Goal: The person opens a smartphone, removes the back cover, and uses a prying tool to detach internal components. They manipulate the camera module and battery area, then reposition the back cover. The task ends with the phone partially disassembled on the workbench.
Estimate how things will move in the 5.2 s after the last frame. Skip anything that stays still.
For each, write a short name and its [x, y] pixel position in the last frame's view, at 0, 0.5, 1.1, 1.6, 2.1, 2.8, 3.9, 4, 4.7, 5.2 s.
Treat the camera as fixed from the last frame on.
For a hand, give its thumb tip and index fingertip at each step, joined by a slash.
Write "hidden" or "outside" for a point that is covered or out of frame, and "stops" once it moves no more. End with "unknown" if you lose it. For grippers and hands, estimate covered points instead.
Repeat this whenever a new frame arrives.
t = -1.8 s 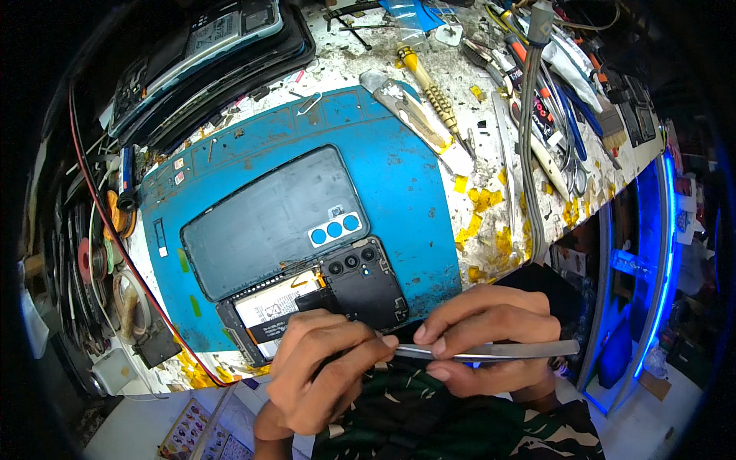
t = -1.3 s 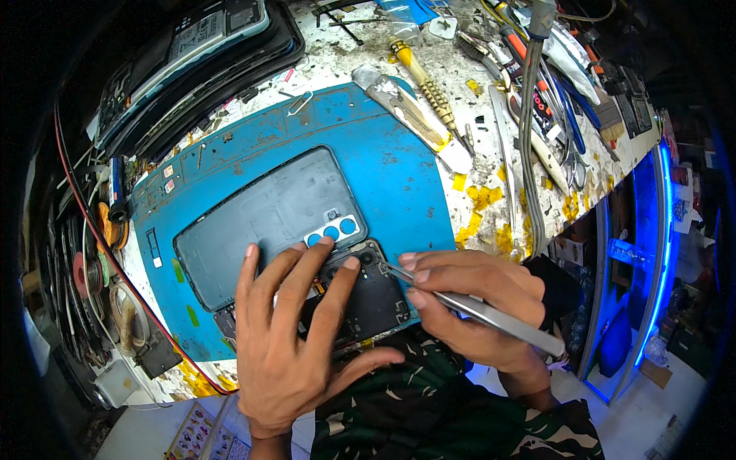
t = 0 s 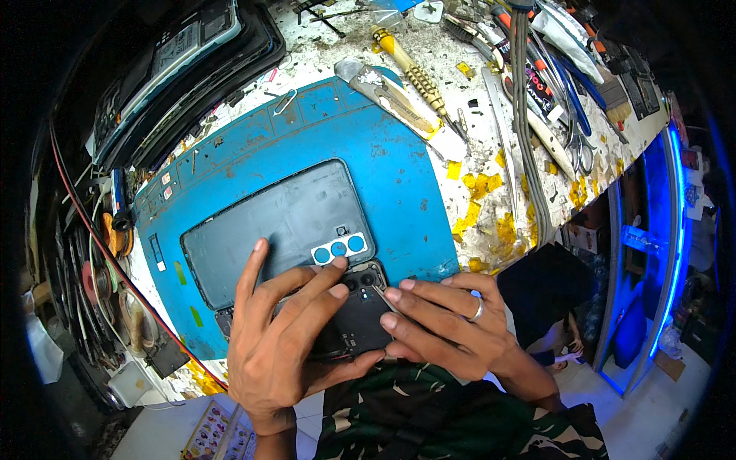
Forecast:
metal tweezers: [393, 307] [408, 315] [427, 358] [396, 334] [442, 347] [405, 317] [431, 334] [431, 337] [403, 330] [396, 327]
left hand: [381, 343]/[342, 293] [385, 343]/[342, 272] [379, 349]/[332, 249] [380, 345]/[326, 243] [382, 350]/[325, 243] [381, 349]/[329, 252] [387, 336]/[363, 270] [387, 337]/[362, 270] [382, 354]/[353, 268] [385, 351]/[360, 269]
right hand: [387, 347]/[383, 317] [389, 354]/[382, 323] [388, 351]/[379, 333] [372, 353]/[358, 330] [406, 329]/[398, 314] [388, 352]/[381, 321] [401, 367]/[404, 337] [401, 365]/[403, 337] [382, 346]/[375, 336] [387, 346]/[375, 335]

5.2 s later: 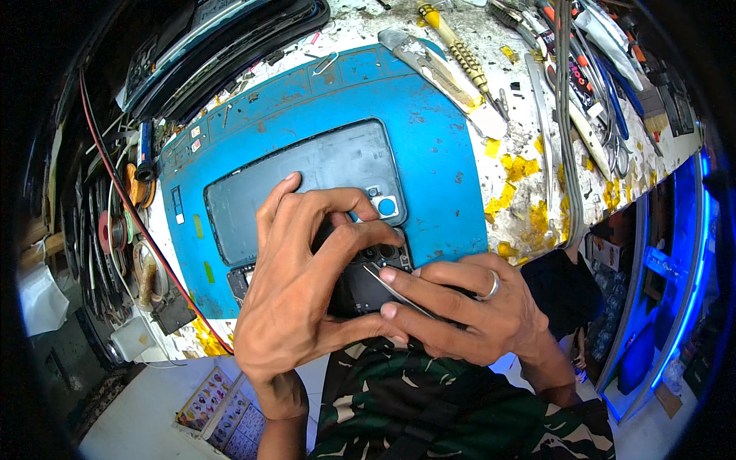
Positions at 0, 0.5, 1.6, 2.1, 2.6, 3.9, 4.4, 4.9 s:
metal tweezers: [414, 307] [417, 310] [405, 303] [417, 335] [387, 327] [378, 311] [378, 316] [458, 310]
opened smartphone: [343, 290] [343, 290] [348, 289] [324, 286] [328, 283] [333, 281] stops
left hand: [399, 330]/[386, 240] [394, 325]/[386, 239] [399, 331]/[382, 237] [371, 349]/[323, 229] [358, 337]/[312, 238] [358, 338]/[313, 265] [352, 334]/[320, 270] [346, 335]/[299, 278]
right hand: [402, 326]/[391, 312] [408, 325]/[396, 310] [405, 322]/[393, 305] [388, 322]/[384, 297] [378, 327]/[370, 317] [371, 321]/[339, 305] [357, 321]/[336, 303] [403, 347]/[435, 312]

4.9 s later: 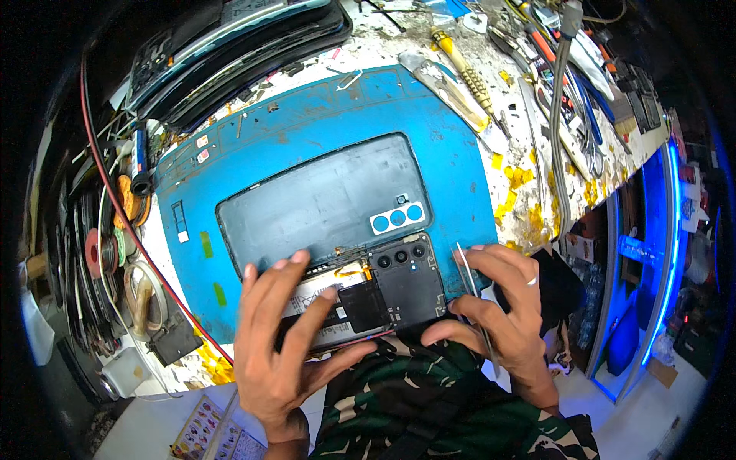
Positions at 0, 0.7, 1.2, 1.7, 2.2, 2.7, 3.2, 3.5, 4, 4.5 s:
metal tweezers: [477, 305] [464, 293] [521, 205] [456, 129] stops
opened smartphone: [354, 297] [342, 270] [339, 261] stops
black camera lens cover: [401, 256] [401, 256] [401, 256] [401, 256] [382, 218] stops
left hand: [364, 345]/[321, 292] [334, 330]/[275, 302] [385, 327]/[350, 287] [410, 312]/[383, 271] [404, 304]/[391, 269] stops
right hand: [423, 349]/[452, 310] [422, 300]/[445, 273] [512, 187]/[495, 163] [423, 223]/[401, 186] [445, 221]/[400, 190] [441, 215]/[399, 190] [412, 229]/[382, 198] [405, 225]/[386, 196] stops

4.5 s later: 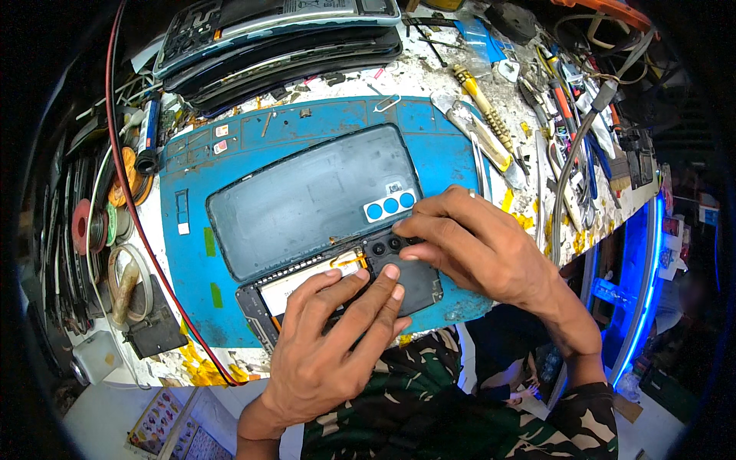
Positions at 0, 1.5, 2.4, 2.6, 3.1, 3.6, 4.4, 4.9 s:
black camera lens cover: [391, 244] [346, 170] stops
small orange flex cable: [346, 261] [346, 261] [346, 261] [347, 258] [354, 260] [354, 260] [343, 227] [343, 227]
left hand: [397, 327]/[393, 292] [394, 326]/[381, 299] [329, 272]/[330, 260] [322, 297]/[318, 286] [335, 342]/[334, 333] [338, 348]/[335, 339] [340, 344]/[302, 297] [320, 347]/[276, 299]
right hand: [409, 257]/[402, 226] [397, 210]/[391, 188] [406, 264]/[405, 249] [390, 262]/[390, 247] [402, 273]/[387, 253] [389, 259]/[389, 246] [407, 336]/[428, 259] [421, 331]/[444, 266]

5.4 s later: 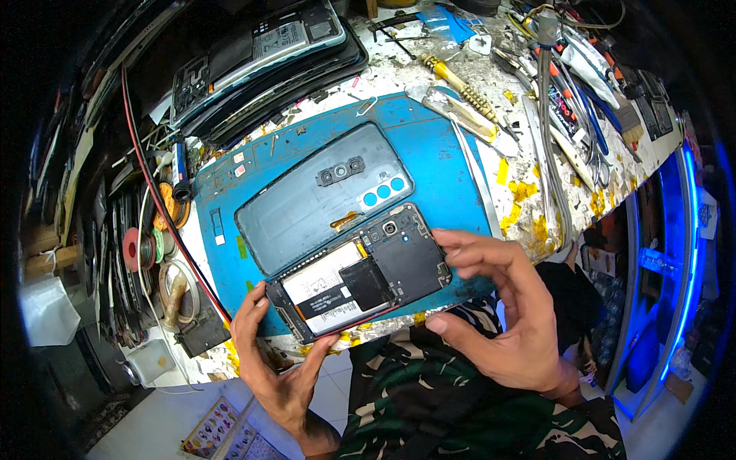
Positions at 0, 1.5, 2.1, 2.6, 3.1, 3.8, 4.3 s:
opened smartphone: [357, 274] [352, 285] [358, 274] [364, 343] [353, 370] [345, 368] [338, 365]
left hand: [335, 334]/[265, 299] [325, 342]/[249, 299] [359, 317]/[267, 284] [406, 339]/[302, 282] [309, 373]/[284, 326] [271, 352]/[259, 304] [276, 346]/[243, 293]
right hand: [435, 321]/[452, 253] [431, 332]/[445, 233] [425, 365]/[507, 360] [397, 424]/outside outside [422, 433]/[444, 406] [418, 433]/[430, 409]

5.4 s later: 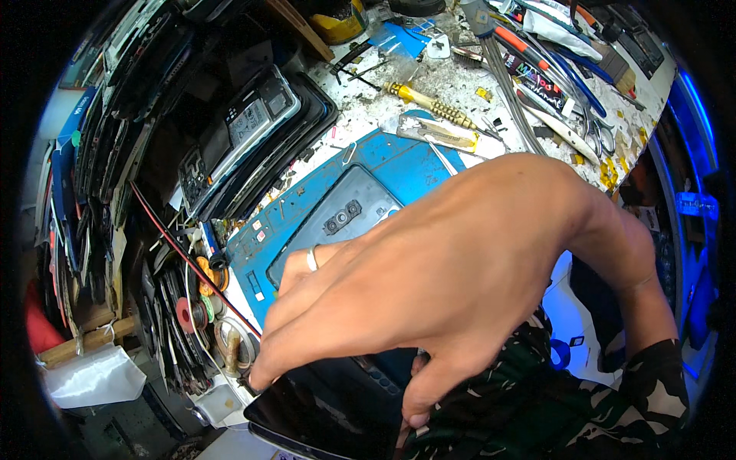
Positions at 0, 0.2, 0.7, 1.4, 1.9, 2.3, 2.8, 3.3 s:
left hand: [245, 353]/[236, 315] [244, 350]/[233, 314] [240, 341]/[226, 307] [238, 335]/[220, 306] [240, 331]/[217, 304] [242, 330]/[216, 305] [247, 332]/[216, 306] [254, 331]/[216, 308]
right hand: [418, 403]/[272, 368] [414, 388]/[285, 356] [404, 378]/[284, 342] [405, 372]/[288, 336] [395, 390]/[279, 355] [400, 370]/[292, 335] [395, 381]/[291, 348] [400, 380]/[304, 348]

